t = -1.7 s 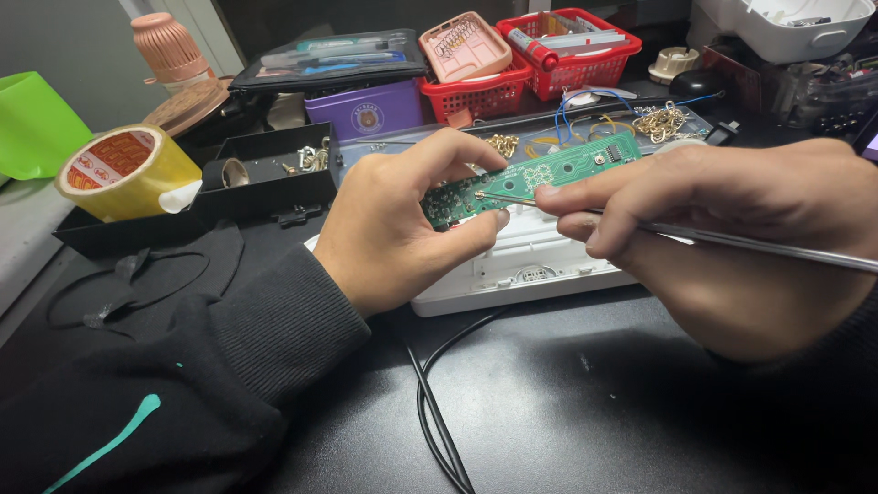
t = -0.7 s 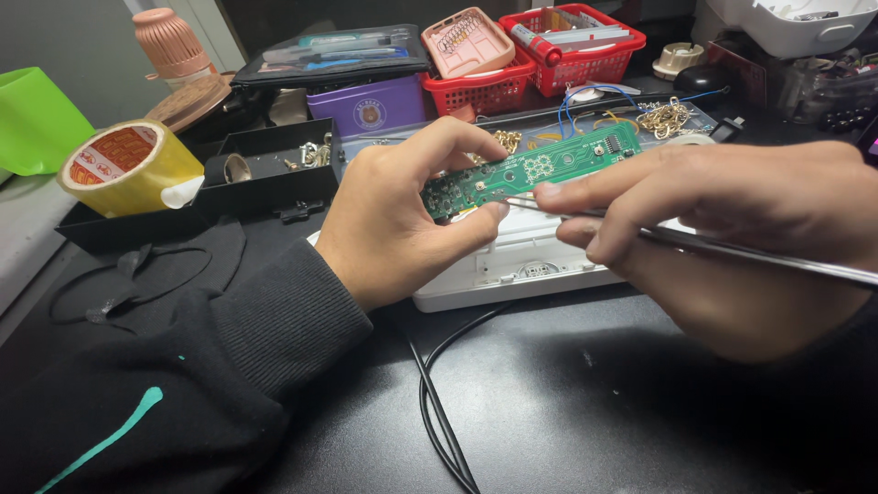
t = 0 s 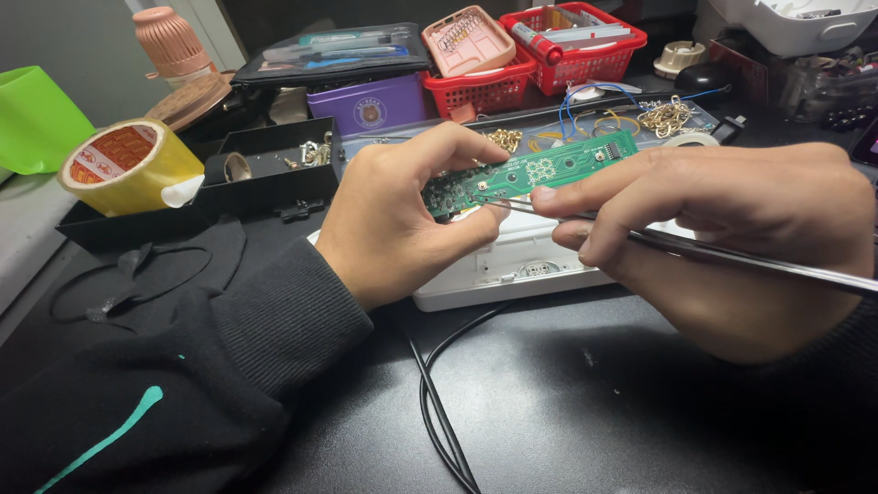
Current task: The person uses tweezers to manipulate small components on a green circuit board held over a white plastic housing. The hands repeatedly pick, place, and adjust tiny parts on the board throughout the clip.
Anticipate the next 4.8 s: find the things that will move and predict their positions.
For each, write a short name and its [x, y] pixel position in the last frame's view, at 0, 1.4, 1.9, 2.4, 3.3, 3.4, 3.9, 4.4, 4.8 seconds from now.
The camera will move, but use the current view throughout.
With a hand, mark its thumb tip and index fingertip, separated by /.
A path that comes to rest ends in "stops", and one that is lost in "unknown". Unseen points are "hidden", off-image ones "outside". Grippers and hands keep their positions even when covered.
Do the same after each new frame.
left hand: [498, 209]/[500, 164] [502, 212]/[501, 164] [504, 214]/[503, 168] [507, 214]/[506, 170] [504, 220]/[511, 151] [504, 220]/[511, 149] [502, 221]/[509, 151] [502, 218]/[509, 152] [506, 216]/[505, 167]
right hand: [560, 220]/[588, 267] [563, 223]/[570, 251] [554, 225]/[569, 248] [567, 215]/[587, 253] [560, 215]/[581, 242] [561, 217]/[583, 240] [564, 207]/[584, 233] [564, 218]/[586, 245] [559, 216]/[586, 244]

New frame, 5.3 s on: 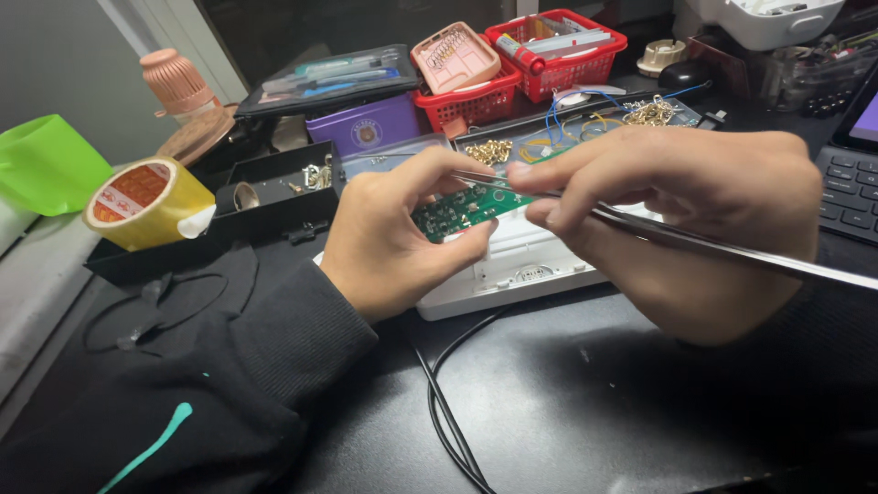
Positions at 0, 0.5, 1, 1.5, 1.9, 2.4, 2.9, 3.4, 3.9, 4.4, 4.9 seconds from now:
long metal tweezers: [672, 235] [714, 209] [731, 190] [733, 182] [709, 187] [719, 193] [713, 160] [708, 167] [663, 127] [623, 91] [671, 145]
left hand: [488, 224]/[488, 178] [485, 221]/[482, 176] [482, 220]/[479, 179] [479, 224]/[480, 182] [478, 226]/[476, 184] [484, 225]/[482, 186] [480, 226]/[477, 185] [477, 222]/[475, 182] [477, 220]/[473, 186] [487, 210]/[479, 164] [493, 224]/[469, 177]
right hand: [531, 209]/[556, 234] [583, 172]/[622, 188] [608, 140]/[624, 191] [638, 156]/[650, 175] [619, 130]/[660, 185] [616, 125]/[671, 167] [674, 150]/[624, 119] [633, 117]/[659, 170] unknown

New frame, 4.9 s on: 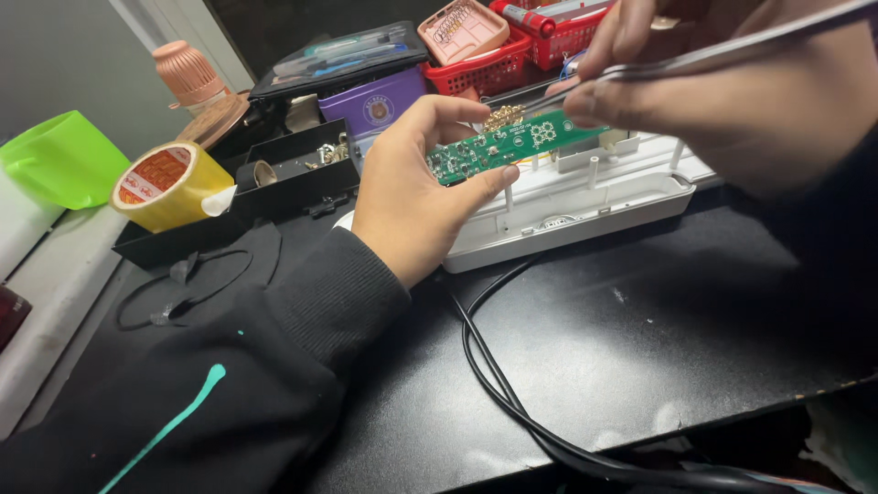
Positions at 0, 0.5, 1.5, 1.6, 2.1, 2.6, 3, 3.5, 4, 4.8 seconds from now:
long metal tweezers: [700, 58] [699, 103] [705, 128] [704, 130] [699, 136] [697, 142] [696, 145] [696, 146] [695, 153] [694, 155]
right hand: [564, 104]/[606, 72] [552, 132]/[603, 99] [547, 143]/[598, 116] [545, 142]/[596, 114] [548, 146]/[589, 108] [550, 156]/[584, 118] [548, 161]/[586, 134] [546, 160]/[585, 134] [543, 162]/[582, 138] [540, 156]/[581, 147]

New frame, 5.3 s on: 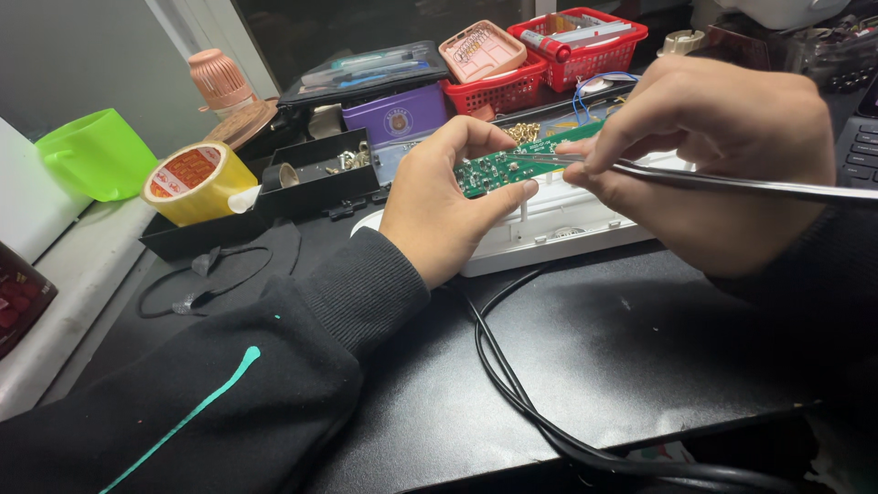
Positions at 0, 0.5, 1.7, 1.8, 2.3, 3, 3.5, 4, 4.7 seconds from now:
long metal tweezers: [705, 181] [705, 186] [707, 201] [706, 202] [707, 203] [708, 197] stops
right hand: [557, 170]/[601, 158] [560, 178]/[598, 165] [564, 177]/[584, 176] stops

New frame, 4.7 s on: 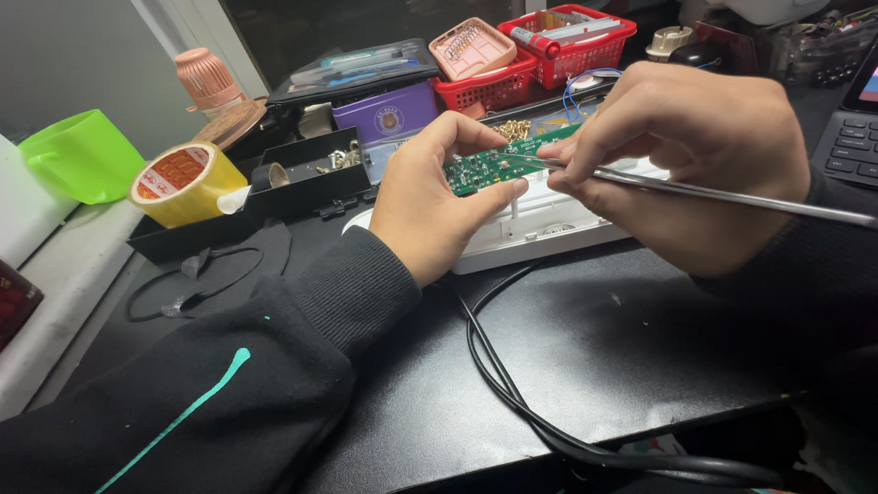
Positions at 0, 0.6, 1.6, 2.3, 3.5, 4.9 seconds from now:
green circuit board: [530, 154] [531, 152] [527, 151] [527, 150] [529, 148] [532, 123]
long metal tweezers: [694, 191] [692, 175] [690, 183] [692, 178] [694, 158] [693, 160]
left hand: [521, 184]/[500, 151] [521, 183]/[500, 148] [524, 178]/[497, 146] [522, 177]/[496, 145] [513, 176]/[494, 144] [511, 159]/[480, 133]
right hand: [546, 182]/[570, 173] [545, 176]/[580, 164] [539, 184]/[568, 169] [543, 185]/[580, 161] [548, 180]/[606, 169] [553, 173]/[603, 162]

